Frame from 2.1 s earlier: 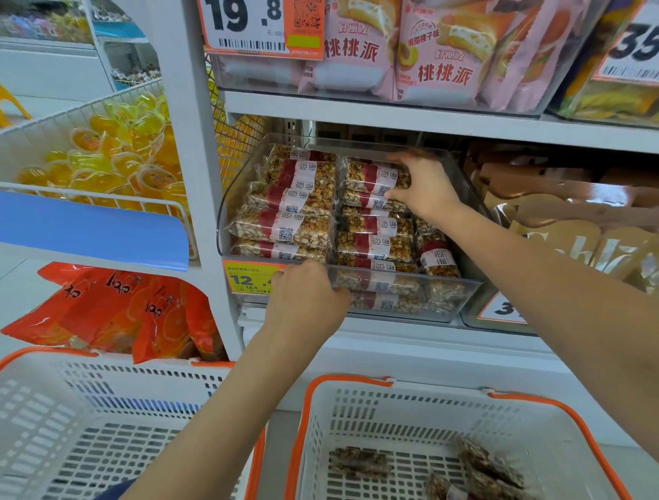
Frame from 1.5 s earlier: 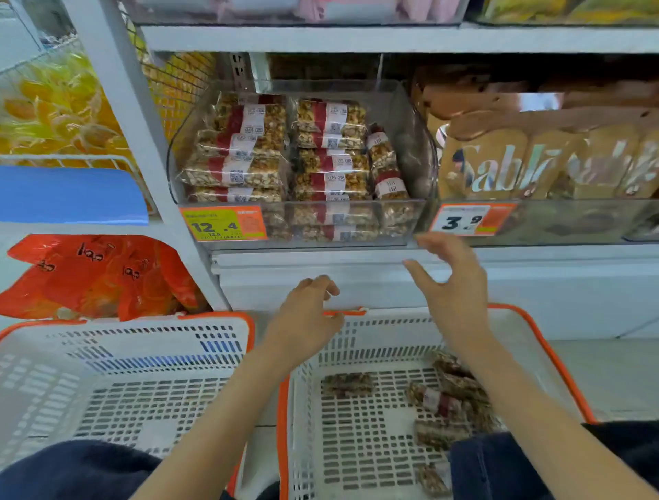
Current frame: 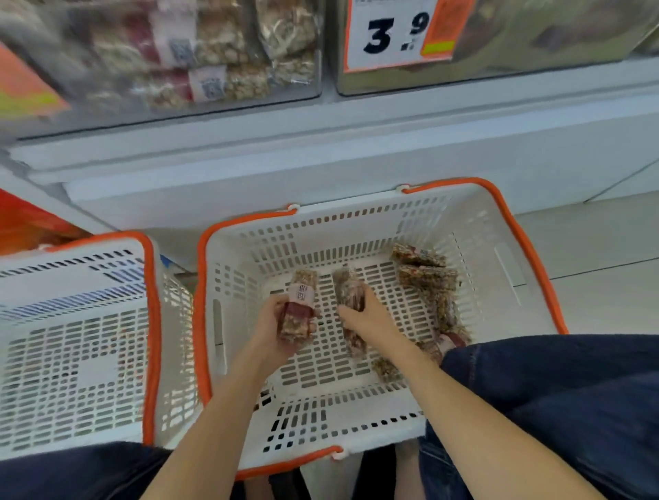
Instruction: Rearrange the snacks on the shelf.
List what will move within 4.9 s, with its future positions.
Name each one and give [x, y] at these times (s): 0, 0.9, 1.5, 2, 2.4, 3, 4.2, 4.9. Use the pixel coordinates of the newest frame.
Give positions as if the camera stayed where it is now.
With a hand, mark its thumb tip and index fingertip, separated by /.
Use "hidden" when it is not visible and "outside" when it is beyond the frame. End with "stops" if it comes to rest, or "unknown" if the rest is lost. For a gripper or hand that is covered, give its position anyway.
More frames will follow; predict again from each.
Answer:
pair of nut bars with red and white labels: [300, 306] [284, 327] [173, 284] [123, 127] outside outside outside hidden
bunch of nut bars with red and white labels: hidden [299, 340] [299, 340] [299, 340] [299, 340] hidden hidden [304, 363]
left hand: [291, 299]/[314, 305] [330, 361]/[310, 311] [196, 358]/[210, 279] [81, 138]/[96, 141] outside [162, 100]/[140, 92] [171, 75]/[139, 95] [297, 326]/[288, 322]
right hand: [338, 305]/[354, 283] [283, 300]/[296, 281] [251, 225]/[163, 192] [206, 169]/[101, 44] outside outside outside [413, 288]/[413, 259]

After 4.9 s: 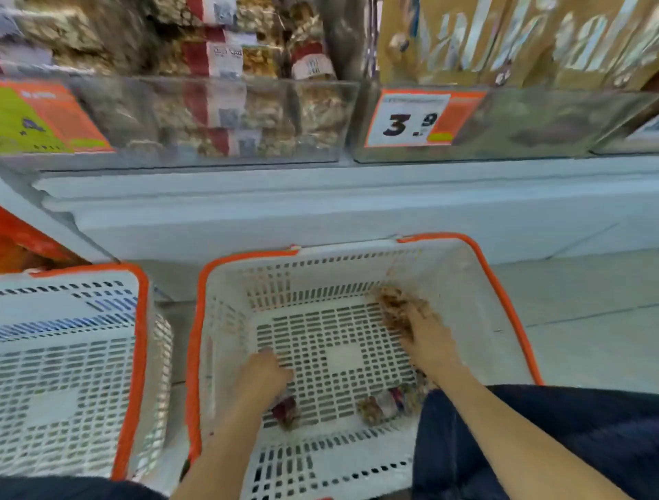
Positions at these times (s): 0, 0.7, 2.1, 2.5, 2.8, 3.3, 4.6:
bunch of nut bars with red and white labels: [283, 405] [289, 360] [257, 358] [195, 174] outside outside outside
left hand: [288, 366]/[278, 361] [308, 374]/[298, 366] [260, 461]/[271, 378] [84, 142]/[137, 174] [121, 158]/[110, 179] [152, 152]/[113, 149] [157, 160]/[139, 153]
right hand: [400, 333]/[401, 304] [359, 334]/[384, 303] [276, 392]/[221, 357] [201, 222]/[184, 157] [236, 44]/outside [200, 31]/outside [211, 20]/outside

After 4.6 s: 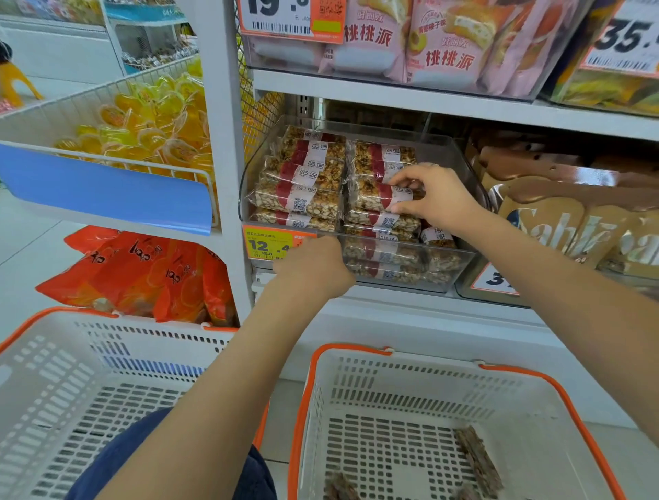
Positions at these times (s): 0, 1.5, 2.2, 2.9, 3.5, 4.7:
bunch of nut bars with red and white labels: [382, 196] hidden hidden [379, 183] stops
pair of nut bars with red and white labels: [341, 488] outside [350, 461] [393, 422] [409, 396] [380, 206]
left hand: [346, 276]/[332, 270] outside/[363, 484] [365, 448]/[373, 460] [402, 429]/[419, 444] [455, 484]/[420, 409] [344, 282]/[332, 271]
right hand: [388, 207]/[386, 182] outside/[487, 487] [445, 454]/[456, 431] [448, 417]/[445, 399] [457, 402]/[467, 389] [379, 234]/[370, 190]

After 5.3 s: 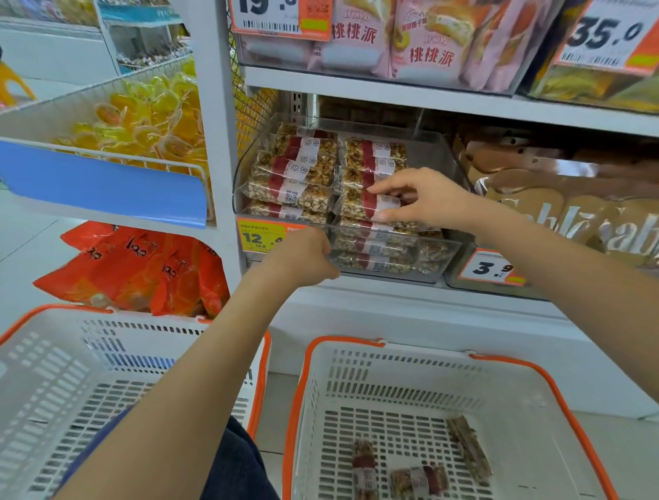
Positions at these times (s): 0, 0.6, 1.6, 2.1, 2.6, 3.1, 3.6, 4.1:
nut bar with red and white label: [364, 470] [364, 470] [369, 458] [387, 416] [389, 409] [423, 418] [392, 386] [429, 251]
nut bar with red and white label: [419, 481] [419, 481] [414, 469] [417, 438] [433, 429] [467, 438] [417, 411] [447, 257]
left hand: [336, 271]/[327, 255] [368, 350]/[363, 338] [384, 468]/[375, 466] [403, 401]/[409, 400] [434, 450]/[413, 409] [465, 495]/[456, 415] [411, 368]/[383, 358] [441, 205]/[430, 221]
right hand: [375, 217]/[365, 191] [459, 288]/[455, 264] [447, 470]/[412, 442] [435, 419]/[407, 396] [431, 437]/[422, 417] [422, 440]/[432, 397] [413, 451]/[430, 380] [429, 277]/[437, 225]

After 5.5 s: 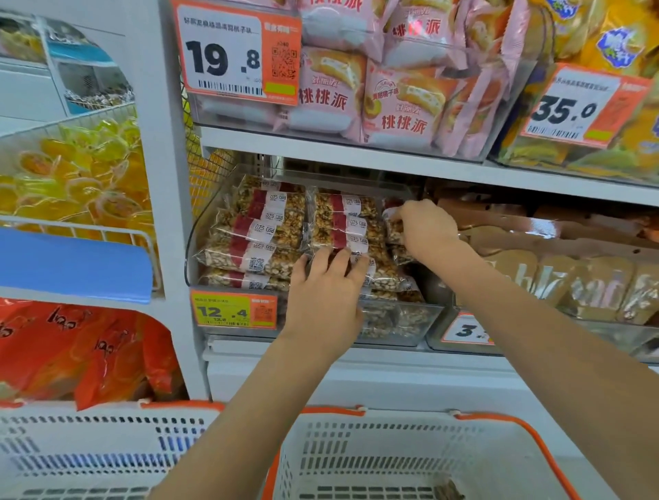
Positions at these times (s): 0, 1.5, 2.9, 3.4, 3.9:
nut bar with red and white label: [448, 492] [448, 492] [392, 438] [426, 252] [404, 265]
left hand: [362, 294]/[368, 242] [354, 382]/[366, 356] [422, 464]/[416, 452] [365, 326]/[359, 324] [339, 313]/[343, 274]
right hand: [413, 228]/[399, 212] [460, 415]/[452, 397] [400, 487]/[411, 453] [425, 246]/[439, 249] [403, 261]/[410, 260]

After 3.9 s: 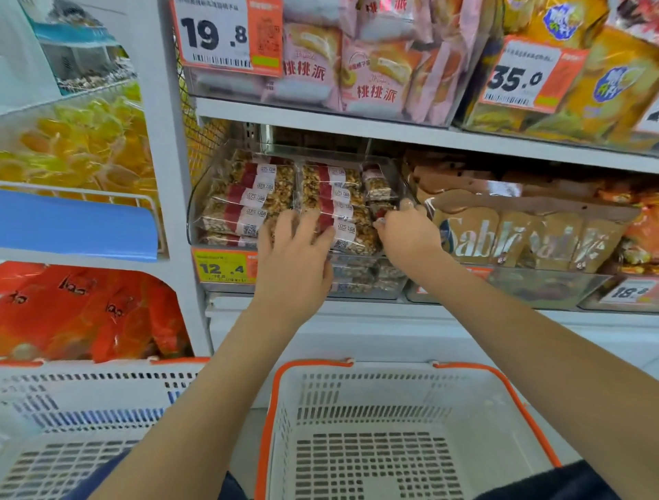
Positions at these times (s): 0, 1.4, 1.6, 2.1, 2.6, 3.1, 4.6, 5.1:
nut bar with red and white label: [385, 229] [398, 234] [398, 234] [398, 234] [398, 234] [398, 234] [398, 234] hidden
brown Sablé cookie pouch: [479, 235] [479, 235] [479, 235] [479, 235] [479, 235] [479, 235] [488, 224] [469, 223]
left hand: [325, 264]/[327, 231] [311, 272]/[291, 205] [302, 267]/[260, 201] [305, 274]/[280, 202] [331, 287]/[320, 216] [321, 304]/[313, 236] [485, 216]/[464, 218] [448, 210]/[445, 192]
right hand: [383, 222]/[390, 223] [323, 222]/[325, 194] [308, 226]/[315, 193] [316, 231]/[327, 190] [320, 235]/[335, 191] [325, 248]/[340, 208] [552, 198]/[544, 183] [526, 225]/[528, 220]

